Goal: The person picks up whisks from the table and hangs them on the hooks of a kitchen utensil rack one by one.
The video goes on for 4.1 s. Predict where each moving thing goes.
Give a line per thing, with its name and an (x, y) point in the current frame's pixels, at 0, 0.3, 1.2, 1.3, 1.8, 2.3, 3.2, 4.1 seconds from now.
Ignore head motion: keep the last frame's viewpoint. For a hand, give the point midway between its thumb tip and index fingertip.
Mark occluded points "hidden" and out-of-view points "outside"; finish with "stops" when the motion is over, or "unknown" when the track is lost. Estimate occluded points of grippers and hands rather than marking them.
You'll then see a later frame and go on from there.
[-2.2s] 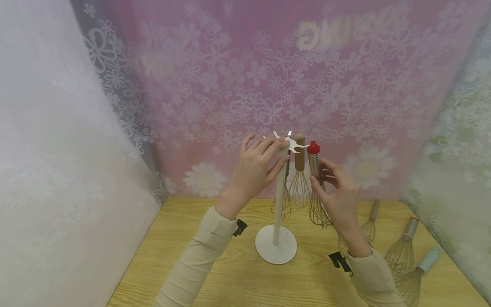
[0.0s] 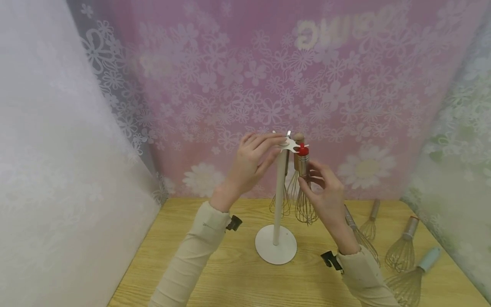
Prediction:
right hand: (307, 170) (307, 170) (304, 171) (304, 171) (310, 169) (315, 169) (322, 171) (330, 174)

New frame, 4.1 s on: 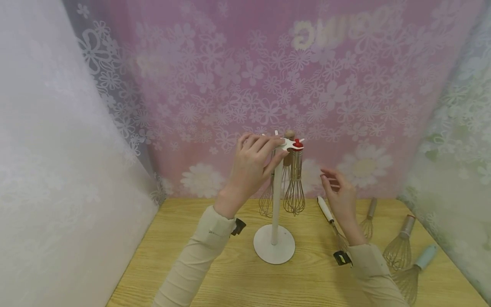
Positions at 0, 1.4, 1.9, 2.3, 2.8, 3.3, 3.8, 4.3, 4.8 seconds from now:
right hand: (327, 173) (325, 183) (324, 189) (325, 196) (327, 202) (330, 206) stops

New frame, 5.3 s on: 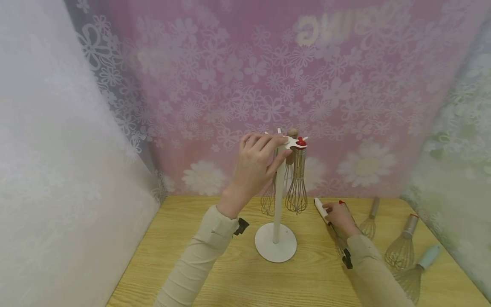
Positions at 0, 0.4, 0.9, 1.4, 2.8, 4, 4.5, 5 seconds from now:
white-handled whisk: (329, 224) (327, 225) (326, 226) (325, 229) (321, 232) (317, 230) (313, 219) (313, 213)
right hand: (329, 211) (327, 212) (325, 214) (324, 216) (318, 221) (313, 217) (311, 208) (312, 198)

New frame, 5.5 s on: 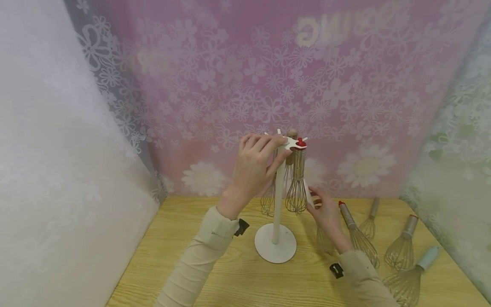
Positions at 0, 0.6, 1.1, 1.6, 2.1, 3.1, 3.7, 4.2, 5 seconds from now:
white-handled whisk: (313, 209) (314, 205) (316, 201) (319, 195) (322, 191) (318, 186) (317, 184) (315, 184) (310, 185)
right hand: (313, 195) (316, 190) (319, 186) (324, 181) (326, 177) (322, 171) (320, 169) (319, 170) (313, 171)

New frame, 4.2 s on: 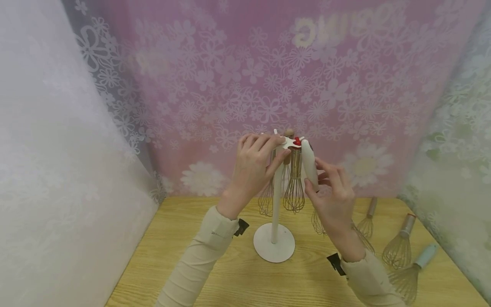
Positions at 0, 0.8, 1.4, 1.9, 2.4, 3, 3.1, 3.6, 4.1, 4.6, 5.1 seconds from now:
white-handled whisk: (312, 183) (308, 184) (298, 181) (298, 181) (298, 182) (297, 181) stops
left hand: (291, 147) (292, 147) (292, 147) (289, 145) (281, 141) (280, 144) (280, 144) (281, 144) (283, 145) (285, 146) (287, 146)
right hand: (316, 169) (310, 170) (303, 171) (303, 170) (303, 171) (302, 170) (303, 170) (306, 169) (317, 169) (326, 170) (333, 172)

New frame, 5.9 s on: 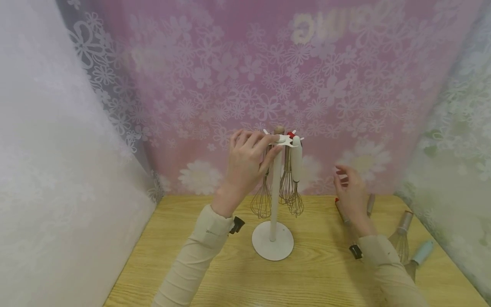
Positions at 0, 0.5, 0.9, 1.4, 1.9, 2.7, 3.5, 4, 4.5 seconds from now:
steel whisk with small red tip: (347, 223) (347, 223) (347, 223) (347, 223) (349, 225) (347, 225) (341, 227) (337, 228) (335, 229)
right hand: (340, 170) (341, 176) (343, 185) (343, 195) (345, 202) (347, 209) unknown

